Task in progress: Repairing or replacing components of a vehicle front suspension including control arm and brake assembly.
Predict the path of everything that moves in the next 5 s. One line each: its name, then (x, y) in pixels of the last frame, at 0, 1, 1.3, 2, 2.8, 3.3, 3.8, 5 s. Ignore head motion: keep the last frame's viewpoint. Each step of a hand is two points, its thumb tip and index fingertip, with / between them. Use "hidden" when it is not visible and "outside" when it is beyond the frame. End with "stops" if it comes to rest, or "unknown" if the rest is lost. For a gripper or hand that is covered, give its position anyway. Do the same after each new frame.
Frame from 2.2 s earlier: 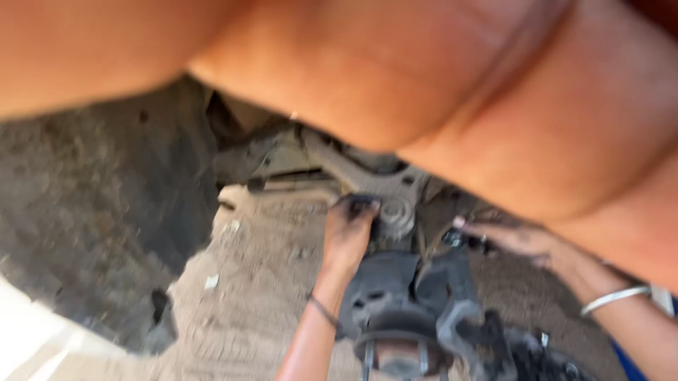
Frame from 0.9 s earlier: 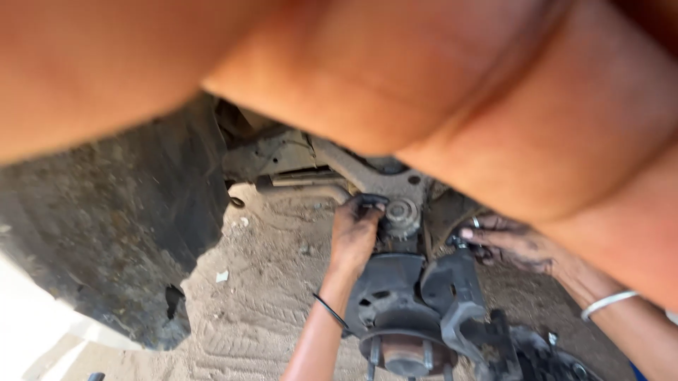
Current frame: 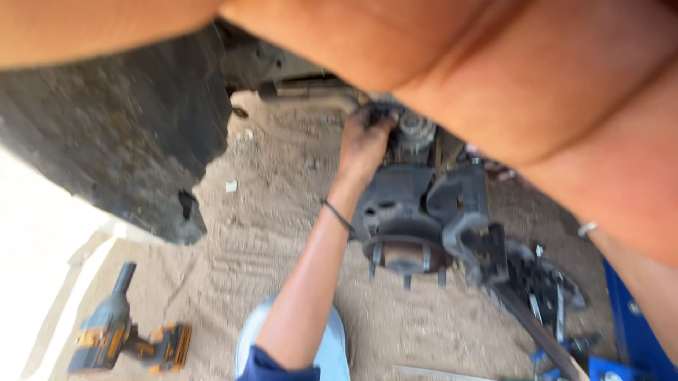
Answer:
metal caliper guide pin: (472, 158) (450, 160) (457, 159) (457, 162) (453, 155) (454, 141) (455, 125) (465, 127)
wooden-handled hammer: (530, 323) (505, 301) (572, 230) (529, 221) (528, 209) (556, 215) (525, 274) (471, 292)
wheel hub assembly with dust shield and caliper bracket: (413, 219) (387, 222) (394, 220) stops
left hand: (394, 113)/(397, 111) (441, 151)/(443, 119) (444, 150)/(436, 133) (418, 153)/(437, 119) (444, 144)/(441, 139) (479, 132)/(475, 133) (460, 73)/(444, 64) (449, 81)/(424, 84)
right hand: (462, 197)/(478, 197) (495, 302)/(514, 283) (556, 258)/(569, 240) (513, 227)/(538, 208) (512, 203)/(543, 177) (538, 217)/(568, 196) (525, 285)/(538, 280) (505, 78)/(490, 89)

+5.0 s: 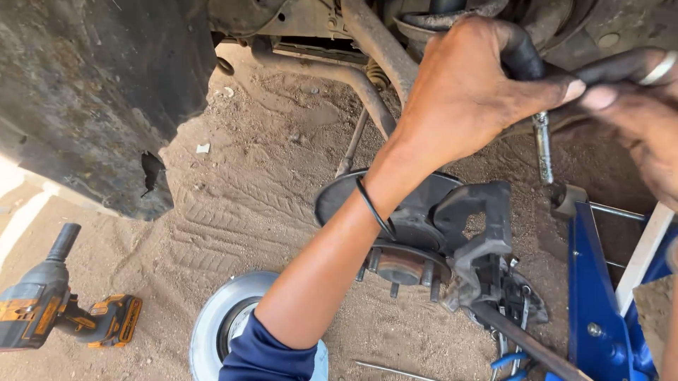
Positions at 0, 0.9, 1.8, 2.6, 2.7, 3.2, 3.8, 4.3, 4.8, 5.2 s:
metal caliper guide pin: (542, 146) (564, 134) (534, 119) (521, 131) (522, 128) (525, 119) (527, 122) (546, 123) (544, 127) (539, 131)
left hand: (575, 93)/(524, 88) (571, 100)/(577, 75) (518, 95)/(516, 97) (508, 97)/(505, 96) (509, 96)/(505, 96) (504, 97)/(501, 101) (505, 97)/(506, 97) (522, 100)/(524, 106) stops
right hand: (594, 96)/(562, 103) (612, 102)/(595, 95) (561, 103)/(551, 102) (527, 125)/(535, 102) (528, 124)/(535, 101) (530, 121)/(534, 92) (534, 107)/(531, 80) (559, 92)/(549, 87) stops

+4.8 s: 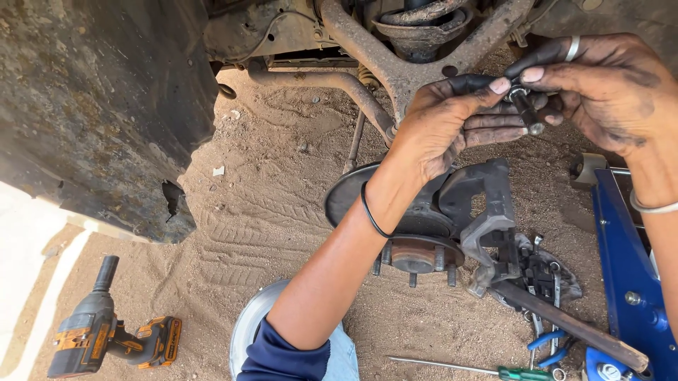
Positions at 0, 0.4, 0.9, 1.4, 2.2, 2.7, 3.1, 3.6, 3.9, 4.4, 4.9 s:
metal caliper guide pin: (524, 109) (520, 114) (516, 112) (520, 108) (520, 117) (512, 118) (514, 117) (521, 114) (513, 112) stops
right hand: (535, 71)/(527, 72) (532, 72)/(527, 72) (530, 76)/(524, 74) (528, 74)/(523, 76) (525, 80)/(521, 73) (519, 79)/(516, 74) (516, 78)/(513, 76) (529, 77)/(519, 73) (529, 83)/(519, 76) (522, 82)/(522, 78) (516, 78)/(518, 72)

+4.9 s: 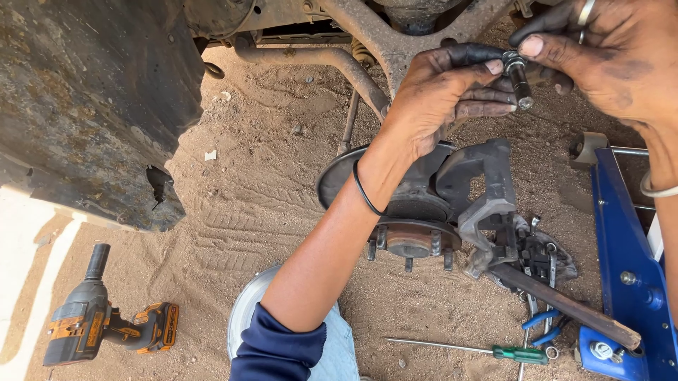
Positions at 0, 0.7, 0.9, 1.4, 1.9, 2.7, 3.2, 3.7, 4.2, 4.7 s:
right hand: (525, 44)/(527, 37) (521, 50)/(524, 45) (519, 52)/(523, 45) (520, 52)/(518, 48) (521, 54)/(517, 51) (518, 60)/(528, 60) (522, 62)/(528, 58) (521, 61)/(524, 56) stops

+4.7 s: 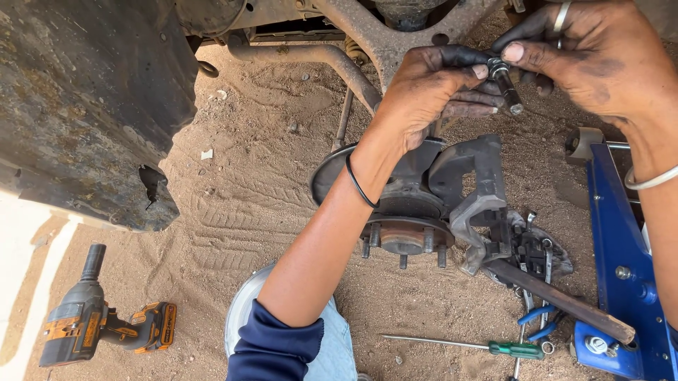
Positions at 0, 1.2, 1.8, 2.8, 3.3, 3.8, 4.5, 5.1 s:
metal caliper guide pin: (505, 87) (491, 97) (495, 104) (492, 121) (489, 126) stops
wooden-handled hammer: (548, 293) (548, 293) (548, 293) (548, 293) (548, 293) (554, 290) (655, 244) (632, 173)
left hand: (484, 69)/(489, 67) (477, 65)/(481, 56) (483, 71)/(488, 61) (485, 103)/(473, 92) (480, 111)/(471, 99) (488, 111)/(486, 104) (485, 105)/(486, 101) (467, 87)/(467, 76)
right hand: (509, 56)/(511, 49) (502, 67)/(512, 69) (512, 71)/(512, 68) (507, 102)/(496, 104) (508, 107)/(498, 113) (515, 276)/(522, 254) (612, 243)/(629, 223) (596, 180)/(607, 115)

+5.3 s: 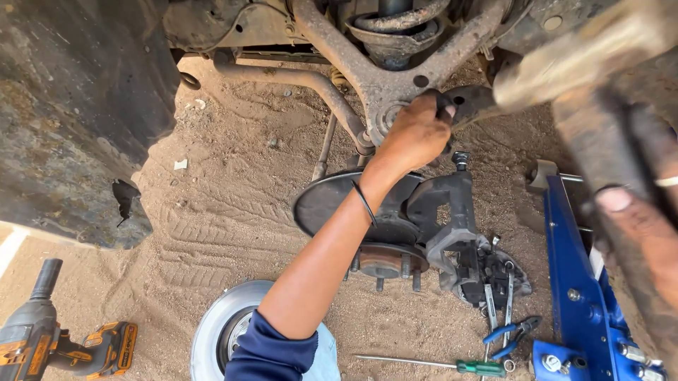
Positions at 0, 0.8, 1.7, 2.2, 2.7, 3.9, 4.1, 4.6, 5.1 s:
wooden-handled hammer: (614, 190) (604, 203) (556, 235) (535, 231) (532, 238) (564, 223) (579, 249) (550, 265) (528, 280)
left hand: (452, 106)/(441, 110) (454, 93)/(439, 107) (458, 154)/(443, 140) (457, 158)/(445, 131) (451, 157)/(434, 140) (422, 76)/(423, 64) (425, 102)/(427, 97) (418, 90)/(420, 80) (440, 111)/(443, 98)
right hand: (590, 196)/(613, 144) (579, 199)/(600, 141) (545, 206)/(545, 187) (527, 200)/(527, 182) (524, 209)/(542, 171) (538, 217)/(562, 163) (589, 208)/(596, 186) (562, 225)/(544, 230) (531, 234)/(508, 240)

